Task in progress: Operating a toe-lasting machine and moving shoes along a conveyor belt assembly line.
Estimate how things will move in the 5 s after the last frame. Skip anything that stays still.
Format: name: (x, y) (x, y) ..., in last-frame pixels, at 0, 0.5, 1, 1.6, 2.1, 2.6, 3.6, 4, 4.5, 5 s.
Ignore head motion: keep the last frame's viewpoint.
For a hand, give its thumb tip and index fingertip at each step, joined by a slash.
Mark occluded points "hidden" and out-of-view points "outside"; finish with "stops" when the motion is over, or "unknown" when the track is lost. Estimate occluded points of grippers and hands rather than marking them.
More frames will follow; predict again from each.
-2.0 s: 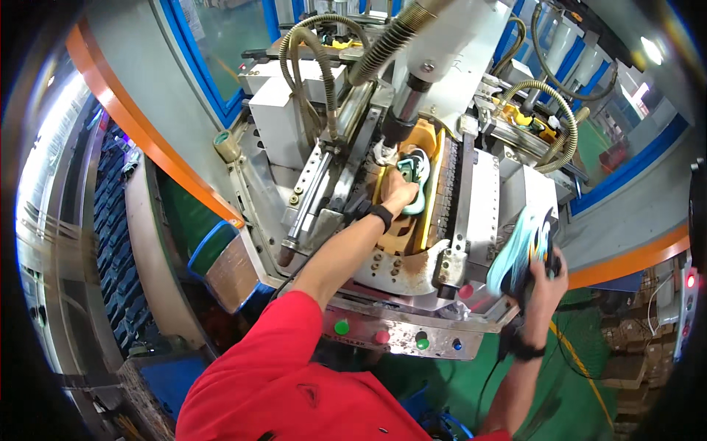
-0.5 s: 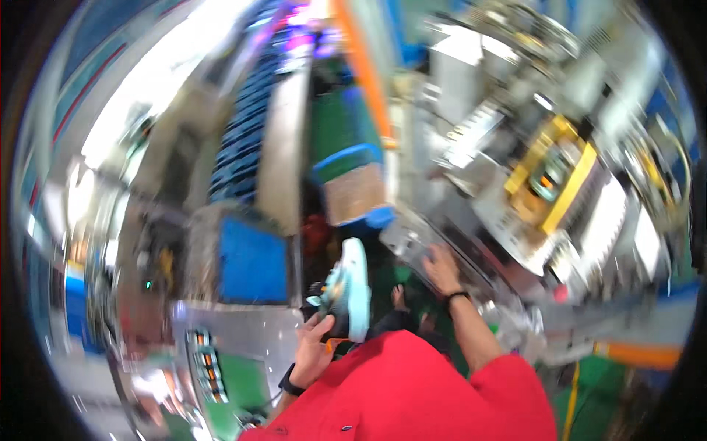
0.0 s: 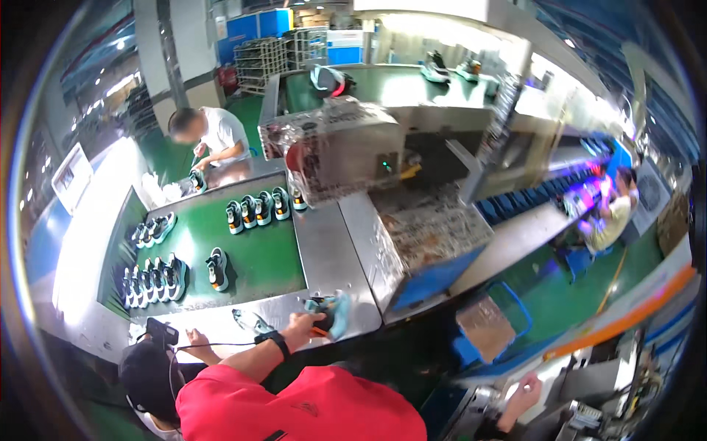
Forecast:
black and turquoise sneaker: (328, 315) (248, 251) (242, 250) hidden hidden hidden hidden (231, 253) stops
black and turquoise sneaker: (330, 80) (330, 80) (319, 81) (491, 169) outside hidden outside outside hidden hidden
black and turquoise sneaker: hidden hidden hidden hidden hidden hidden (549, 424) (464, 422) (325, 331) (251, 251)
left hand: (321, 314)/(320, 315) (257, 270)/(243, 265) (251, 273)/(235, 269) (400, 220)/(443, 244) outside outside (505, 415)/(509, 406) (434, 415)/(433, 414) (325, 333)/(321, 334) (260, 264)/(253, 261)
right hand: (524, 378)/(528, 374) (423, 69)/(392, 58) (328, 80)/(316, 71) (524, 110)/(528, 115) outside unknown

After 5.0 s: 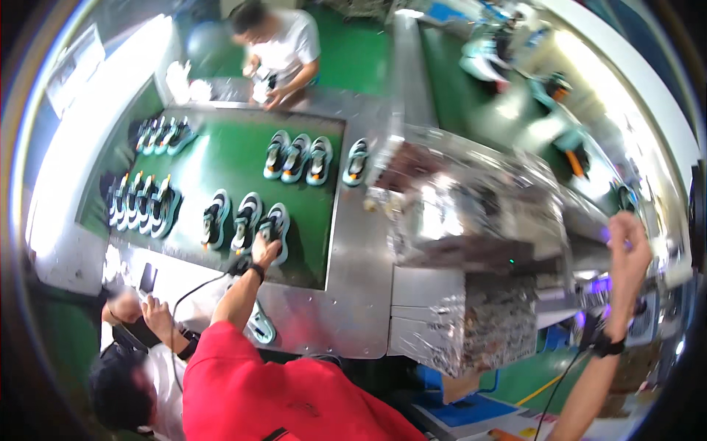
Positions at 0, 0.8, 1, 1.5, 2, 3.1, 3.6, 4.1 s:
black and turquoise sneaker: (273, 230) (272, 223) (217, 251) stops
black and turquoise sneaker: (487, 58) (497, 73) (541, 96) outside outside outside outside outside
left hand: (279, 243)/(270, 234) (276, 243)/(262, 228) (304, 250)/(292, 230) outside outside outside outside outside
right hand: (617, 226)/(618, 219) (499, 58)/(511, 55) (563, 105)/(576, 76) outside outside outside outside outside

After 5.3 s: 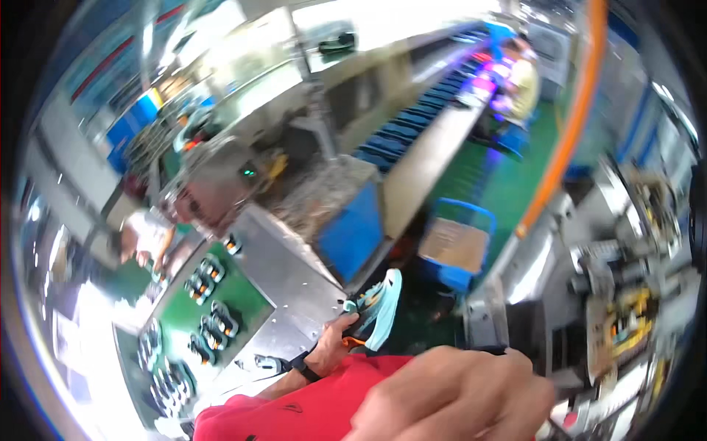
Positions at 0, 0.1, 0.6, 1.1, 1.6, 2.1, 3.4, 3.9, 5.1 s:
black and turquoise sneaker: (372, 312) (343, 309) (242, 267) (225, 253) stops
black and turquoise sneaker: (197, 127) (197, 127) (197, 127) (215, 118) (169, 103) (443, 206) (610, 406) (600, 352) (626, 346)
black and turquoise sneaker: hidden hidden hidden hidden hidden (591, 357) (598, 364) (543, 275) (505, 316)
left hand: (357, 315)/(366, 313) (334, 314)/(340, 313) (237, 271)/(244, 275) (246, 260)/(238, 260) (281, 250)/(302, 247) (411, 226)/(433, 209) (584, 360)/(582, 360) (491, 284)/(493, 280) (469, 313)/(473, 311)
right hand: outside (368, 405)/(335, 382) (228, 99)/(241, 86) (209, 105)/(223, 92) (187, 110)/(158, 75) (436, 246)/(510, 189) (619, 404)/(619, 414) (605, 347)/(618, 350) unknown

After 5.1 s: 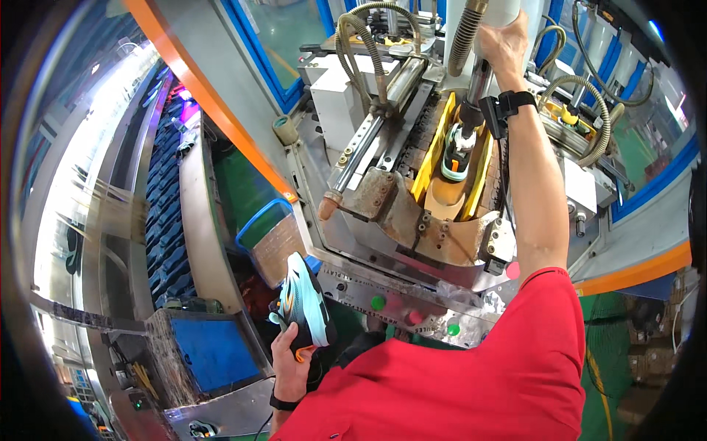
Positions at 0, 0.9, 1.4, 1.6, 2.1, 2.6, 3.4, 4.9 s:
black and turquoise sneaker: hidden hidden hidden hidden hidden hidden (400, 242) (250, 266)
black and turquoise sneaker: (300, 305) (266, 434) outside outside outside stops
black and turquoise sneaker: (98, 415) (98, 415) (98, 415) (98, 415) (87, 385) hidden (305, 265) (442, 159)
left hand: (292, 325)/(297, 315) (269, 427)/(274, 429) outside outside outside outside (297, 313)/(292, 271) (245, 299)/(250, 291)

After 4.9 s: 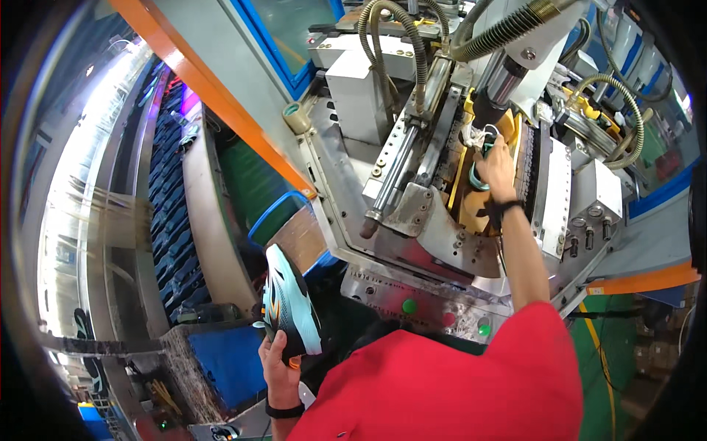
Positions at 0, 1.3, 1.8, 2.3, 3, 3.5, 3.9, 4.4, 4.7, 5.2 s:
black and turquoise sneaker: (288, 305) (339, 319) (321, 374) (301, 437) outside outside stops
black and turquoise sneaker: (484, 161) (530, 179) (530, 179) hidden hidden hidden hidden hidden hidden hidden
black and turquoise sneaker: hidden hidden hidden (122, 414) (112, 401) outside (184, 434) (451, 327) (565, 292) (598, 262)
left hand: (282, 334)/(285, 322) (329, 343)/(329, 335) (313, 381)/(317, 371) (302, 435)/(308, 435) (290, 440)/outside outside (202, 425)/(222, 408) (436, 337)/(423, 304) (509, 212)/(488, 195) (492, 177)/(486, 173)
right hand: (478, 158)/(493, 146) (526, 22)/(539, 12) (487, 19)/outside (329, 73)/(326, 60) (108, 397)/(100, 384) unknown

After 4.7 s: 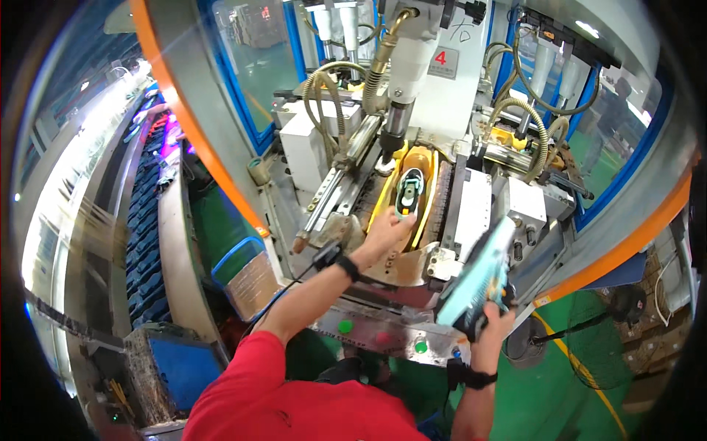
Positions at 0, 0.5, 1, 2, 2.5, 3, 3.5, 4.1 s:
black and turquoise sneaker: (410, 194) (406, 200) (272, 263) (252, 331) (260, 337) (246, 402) outside outside
black and turquoise sneaker: (482, 278) (517, 246) (408, 195) (384, 184) (384, 184) hidden hidden hidden
left hand: (415, 219)/(401, 212) (409, 200)/(405, 199) (260, 288)/(259, 274) (245, 348)/(248, 345) (256, 352)/(259, 346) (254, 410)/(255, 404) outside outside
right hand: (488, 301)/(502, 286) (529, 256)/(544, 244) (415, 184)/(427, 177) (359, 240)/(361, 229) (417, 63)/(433, 58) (433, 70)/(435, 68) (160, 170)/(155, 155) unknown

